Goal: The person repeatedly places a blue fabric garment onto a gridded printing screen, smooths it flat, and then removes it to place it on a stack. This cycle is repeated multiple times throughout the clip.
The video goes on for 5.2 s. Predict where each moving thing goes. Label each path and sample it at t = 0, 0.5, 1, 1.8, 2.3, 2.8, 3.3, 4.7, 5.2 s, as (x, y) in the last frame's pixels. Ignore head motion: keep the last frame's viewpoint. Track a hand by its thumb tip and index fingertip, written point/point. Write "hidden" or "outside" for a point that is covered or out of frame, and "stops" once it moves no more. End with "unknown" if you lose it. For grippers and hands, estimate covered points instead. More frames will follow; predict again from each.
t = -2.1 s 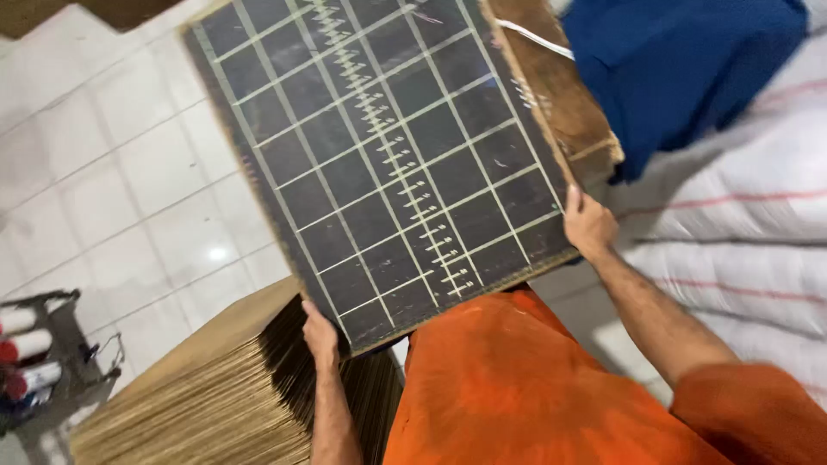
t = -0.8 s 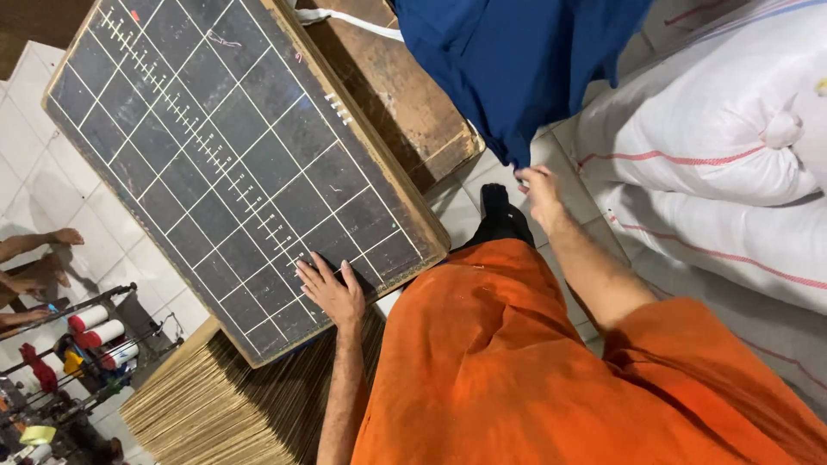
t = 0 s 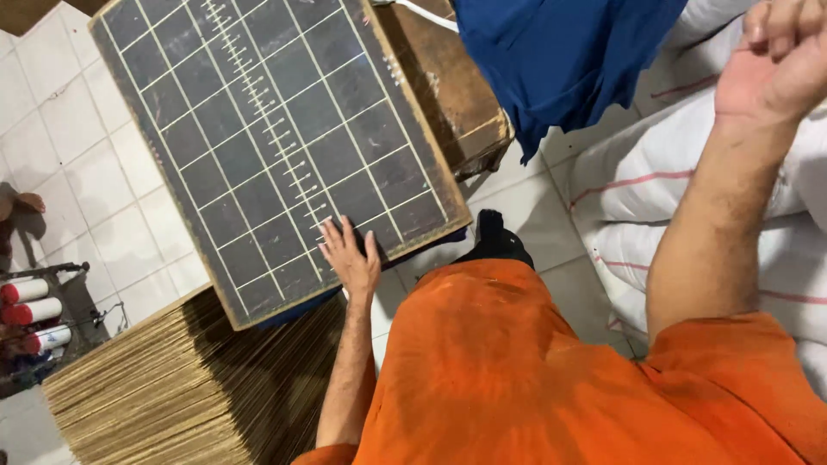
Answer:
blue fabric shirt panel: (562, 52) (562, 52) (562, 52) (556, 129) outside (309, 419) (258, 387) (264, 382) (181, 170)
left hand: (369, 233)/(342, 215) (369, 334)/(338, 316) (420, 343)/(414, 331) (403, 347)/(396, 320) outside (336, 424)/(322, 415) (260, 389)/(252, 381) (65, 426)/(67, 419) outside
right hand: outside/(810, 45) (596, 184)/(600, 173) (581, 98)/(582, 113) (552, 193)/(545, 201) outside (334, 403)/(302, 400) (293, 396)/(280, 394) unknown

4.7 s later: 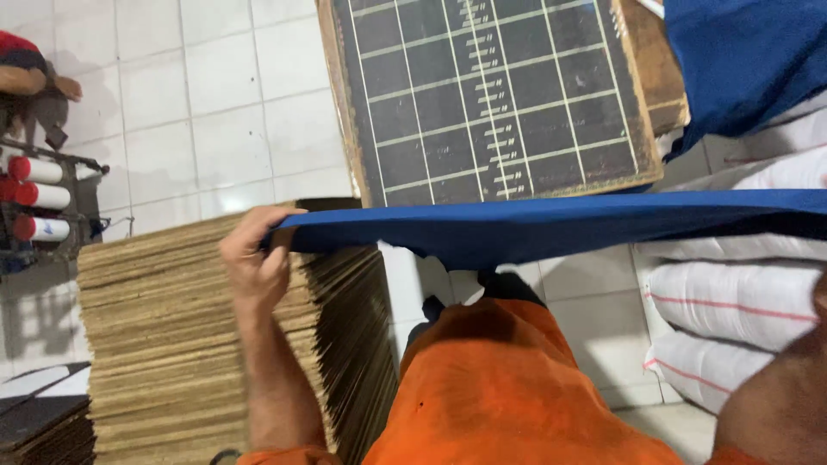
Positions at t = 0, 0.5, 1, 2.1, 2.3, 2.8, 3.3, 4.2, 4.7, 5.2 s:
blue fabric shirt panel: (543, 226) (525, 1) outside outside outside (465, 10) (473, 34) (482, 63) (481, 82) (481, 87)
left hand: (291, 223)/(301, 214) outside outside outside (343, 39)/(345, 12) (363, 161)/(358, 135) (371, 199)/(364, 179) (374, 235)/(351, 218) (378, 250)/(355, 235) (381, 253)/(359, 238)

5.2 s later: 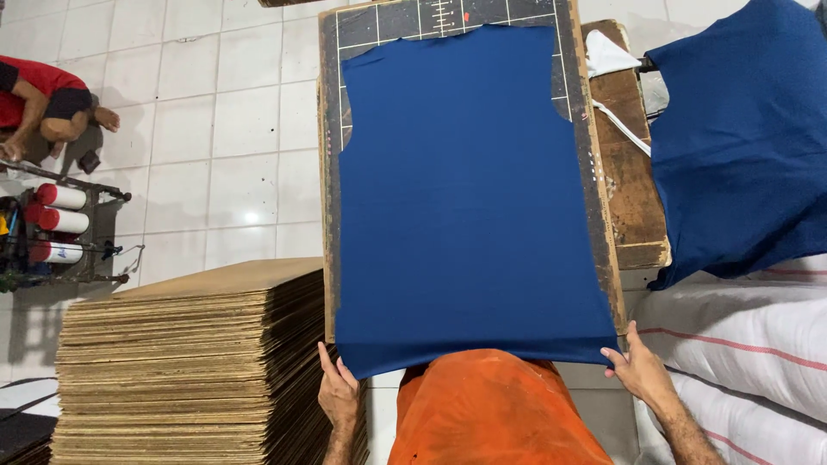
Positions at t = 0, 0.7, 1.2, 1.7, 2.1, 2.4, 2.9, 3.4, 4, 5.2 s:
left hand: (340, 361)/(319, 346) (328, 360)/(302, 351) (321, 253)/(292, 239) (442, 94)/(440, 66) (393, 71)/(359, 54) (405, 128)/(371, 110) (408, 212)/(377, 192) (500, 159)/(483, 130) (564, 197)/(583, 175) (581, 320)/(603, 293)
right hand: (604, 351)/(633, 322) (625, 353)/(645, 317) (637, 193)/(644, 179) (442, 77)/(435, 51) (493, 45)/(523, 16) (494, 100)/(530, 72) (550, 179)/(576, 160) (569, 127)/(581, 130) (575, 202)/(611, 180) (596, 331)/(624, 287)

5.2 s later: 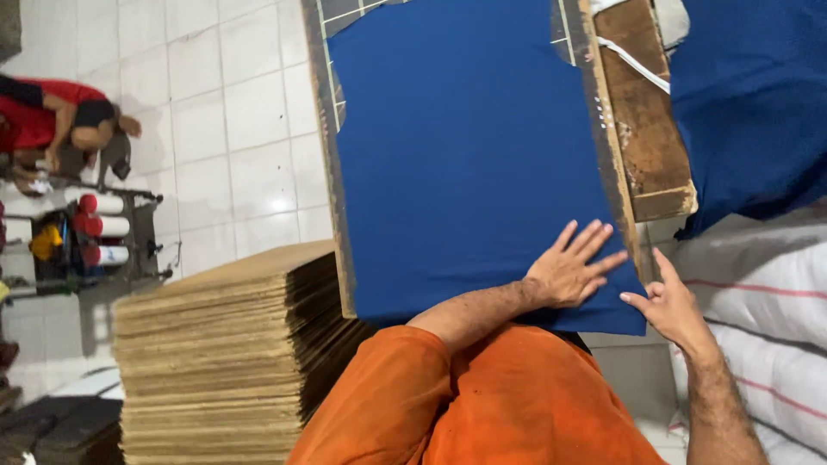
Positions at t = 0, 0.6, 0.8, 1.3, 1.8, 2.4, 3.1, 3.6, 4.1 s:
dark board with white grid lines and tan back: (239, 269) (239, 269) hidden hidden hidden (228, 255) (183, 212) (226, 259) (375, 203)
left hand: (605, 287)/(628, 257) (483, 253)/(472, 225) (390, 307)/(369, 286) (398, 435)/(380, 420) (262, 418)/(244, 440) (263, 414)/(244, 440) (239, 406)/(219, 424) (231, 432)/(251, 427) (287, 360)/(302, 356)
right hand: (622, 297)/(653, 248) (630, 257)/(639, 230) (527, 258)/(525, 229) (375, 313)/(373, 302) (278, 264)/(285, 259) (253, 250)/(238, 245) (207, 205)/(216, 198) (360, 283)/(314, 277) (577, 262)/(583, 266)

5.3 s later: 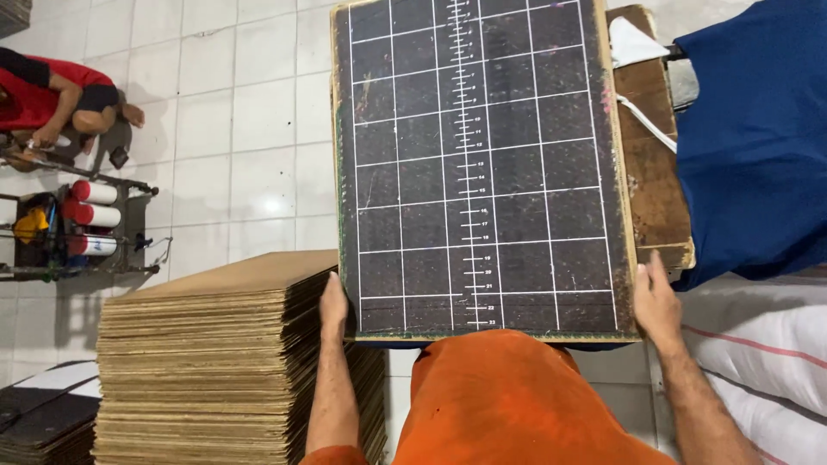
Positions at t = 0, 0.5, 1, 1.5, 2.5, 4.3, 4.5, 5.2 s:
blue fabric shirt panel: (756, 142) (756, 142) (756, 142) (756, 142) (781, 205) hidden (634, 257) (484, 14)
left hand: (335, 274)/(344, 279) (341, 276)/(359, 290) (340, 276)/(350, 296) (382, 276)/(367, 265) (563, 270)/(546, 244) unknown
right hand: (636, 270)/(644, 257) (629, 264)/(636, 262) (624, 270)/(619, 265) (651, 261)/(624, 280) (697, 298)/(709, 291) unknown

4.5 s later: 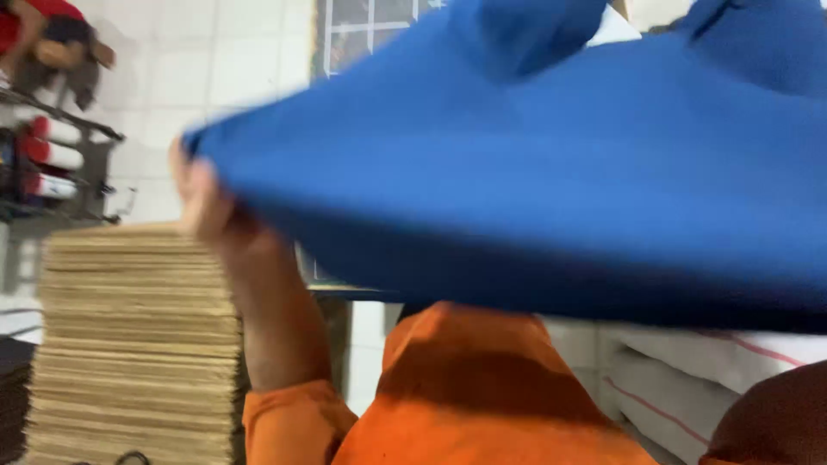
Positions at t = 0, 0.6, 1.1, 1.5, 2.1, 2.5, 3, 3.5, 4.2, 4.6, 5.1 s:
blue fabric shirt panel: (543, 174) outside outside outside (413, 96) (414, 123) (413, 151) (416, 160) (416, 168) stops
left hand: (220, 170)/(236, 169) outside outside/(277, 1) (313, 91)/(313, 63) (299, 222)/(299, 201) (298, 256)/(298, 235) (296, 278)/(296, 257) (294, 291)/(295, 271) (292, 297)/(271, 279) stops

